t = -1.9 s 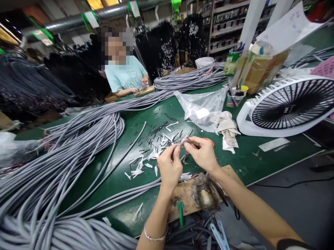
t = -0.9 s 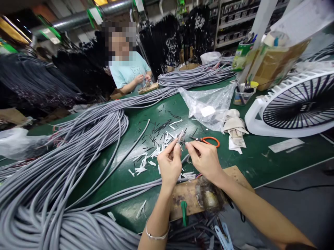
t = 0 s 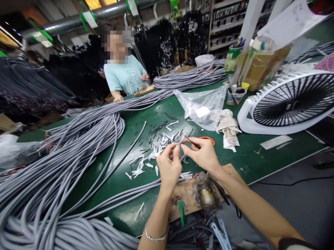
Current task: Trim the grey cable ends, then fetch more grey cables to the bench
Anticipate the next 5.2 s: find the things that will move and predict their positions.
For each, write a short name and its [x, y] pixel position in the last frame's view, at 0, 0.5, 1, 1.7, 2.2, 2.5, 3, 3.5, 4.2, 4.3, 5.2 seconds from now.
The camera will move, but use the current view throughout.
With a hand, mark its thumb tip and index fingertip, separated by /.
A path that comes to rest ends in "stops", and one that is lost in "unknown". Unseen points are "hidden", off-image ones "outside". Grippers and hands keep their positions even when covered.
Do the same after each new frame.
grey cable: [141, 187] [141, 187] [138, 192] [133, 195] [140, 191] [141, 189] [139, 191] [136, 191] [135, 190] [136, 191] [133, 192]
left hand: [179, 146]/[181, 147] [180, 149]/[183, 149] [180, 150]/[180, 163] [172, 146]/[178, 144] [181, 150]/[187, 146] [184, 151]/[189, 149] [182, 152]/[186, 149] [180, 149]/[186, 155] [179, 149]/[183, 145] [177, 147]/[181, 145] [173, 144]/[176, 147]
right hand: [183, 145]/[180, 143] [184, 143]/[185, 148] [181, 152]/[181, 150] [184, 140]/[185, 141] [186, 148]/[192, 157] [188, 140]/[191, 147] [187, 142]/[194, 153] [186, 144]/[180, 137] [187, 135]/[188, 142] [186, 147]/[182, 150] [202, 142]/[200, 142]

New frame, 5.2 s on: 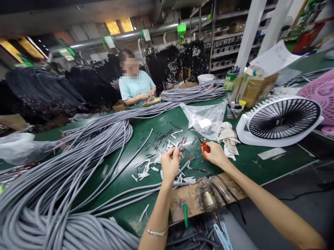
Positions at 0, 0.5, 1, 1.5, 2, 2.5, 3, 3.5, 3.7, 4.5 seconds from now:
orange-handled scissors: [205, 149] [192, 148] [193, 139] [191, 146] [190, 143] [200, 150] [198, 158] [199, 161] [207, 161] [234, 160]
grey cable: [144, 187] [140, 188] [143, 188] [144, 188] [142, 188] [142, 187] [144, 187] [144, 187] [144, 190] [176, 194]
left hand: [180, 147]/[182, 151] [178, 147]/[180, 151] [184, 149]/[180, 143] [178, 147]/[179, 145] [181, 154]/[177, 156] [180, 151]/[180, 149] [181, 156]/[181, 162] [186, 157]/[178, 152] [187, 152]/[186, 154] [137, 162]/[132, 158]
right hand: [204, 149]/[203, 148] [192, 148]/[192, 145] [182, 143]/[189, 142] [181, 148]/[186, 146] [181, 149]/[187, 147] [189, 153]/[195, 152] [191, 160]/[198, 161] [194, 161]/[199, 164] [199, 156]/[209, 164] [211, 151]/[205, 149]

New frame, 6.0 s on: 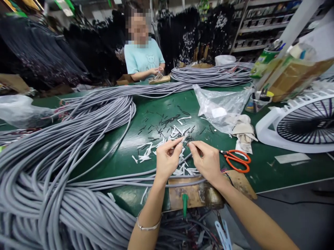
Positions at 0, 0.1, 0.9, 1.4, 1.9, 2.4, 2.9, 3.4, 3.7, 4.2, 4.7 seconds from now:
grey cable: [142, 174] [143, 173] [148, 173] [143, 178] [149, 169] [140, 181] [140, 179] [139, 182] [143, 179] [143, 186] [139, 191]
left hand: [183, 144]/[184, 139] [184, 145]/[186, 140] [188, 147]/[189, 143] [183, 143]/[184, 144] [188, 148]/[189, 145] [179, 143]/[182, 142] [182, 145]/[185, 144] [182, 145]/[183, 143] [187, 147]/[187, 145] [186, 147]/[185, 159] [191, 150]/[191, 151]
right hand: [191, 146]/[188, 147] [190, 147]/[187, 147] [191, 146]/[189, 153] [192, 148]/[190, 148] [193, 147]/[191, 150] [194, 145]/[192, 146] [191, 147]/[189, 148] [189, 156]/[187, 161] [189, 145]/[188, 145] [199, 137]/[195, 134] [188, 144]/[189, 147]

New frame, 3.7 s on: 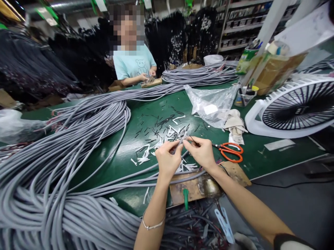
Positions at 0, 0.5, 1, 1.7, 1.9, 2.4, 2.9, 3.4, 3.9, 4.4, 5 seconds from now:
orange-handled scissors: [228, 150] [228, 150] [228, 150] [228, 150] [228, 150] [228, 150] [228, 150] [228, 150] [228, 150] [215, 147] [206, 150]
left hand: [182, 144]/[182, 142] [182, 144]/[182, 155] [186, 145]/[186, 148] [178, 140]/[180, 147] [178, 141]/[178, 151] [179, 143]/[180, 141] [186, 149]/[188, 145] [176, 151]/[189, 141] [175, 150]/[187, 139] [173, 158]/[183, 158] [178, 156]/[190, 158]
right hand: [185, 142]/[184, 142] [193, 133]/[189, 131] [183, 141]/[185, 143] [181, 140]/[178, 133] [182, 138]/[180, 142] [190, 141]/[187, 136] [190, 139]/[190, 142] [192, 141]/[191, 141] [204, 151]/[201, 154] [215, 144]/[214, 145] [205, 148]/[206, 149]

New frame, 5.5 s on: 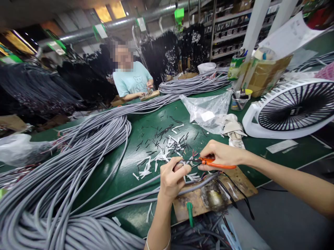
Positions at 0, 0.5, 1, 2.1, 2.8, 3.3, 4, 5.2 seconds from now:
orange-handled scissors: [206, 161] [205, 158] [203, 157] [197, 158] [195, 157] [208, 148] [225, 148] [225, 148]
grey cable: [145, 185] [146, 184] [144, 186] [137, 190] [139, 195] [136, 196] [138, 194] [143, 191]
left hand: [178, 169]/[190, 169] [180, 167]/[192, 168] [175, 170]/[189, 168] [171, 168]/[179, 175] [175, 157]/[169, 159] [175, 154]/[175, 153] [178, 157]/[177, 151] [179, 156]/[178, 151]
right hand: [200, 166]/[215, 164] [203, 160]/[211, 160] [196, 161]/[205, 160] [184, 161]/[199, 162] [181, 157]/[187, 156] [209, 150]/[208, 149] [195, 151]/[189, 150] [182, 153]/[182, 156]

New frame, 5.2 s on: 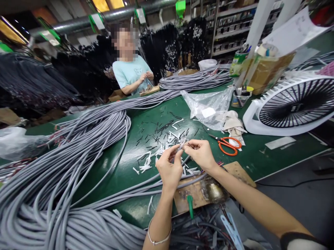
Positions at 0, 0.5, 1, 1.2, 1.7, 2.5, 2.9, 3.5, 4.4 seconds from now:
left hand: [181, 151]/[180, 146] [181, 151]/[182, 147] [180, 150]/[180, 150] [180, 149]/[183, 153] [184, 152]/[183, 163] [181, 151]/[178, 146] [178, 149]/[182, 145] [190, 156]/[190, 158] [176, 149]/[178, 144]
right hand: [184, 147]/[183, 151] [193, 150]/[188, 151] [187, 146]/[186, 151] [189, 143]/[189, 148] [183, 154]/[182, 152] [183, 148]/[181, 142] [182, 147]/[181, 147] [187, 144]/[188, 147] [188, 147]/[185, 152]

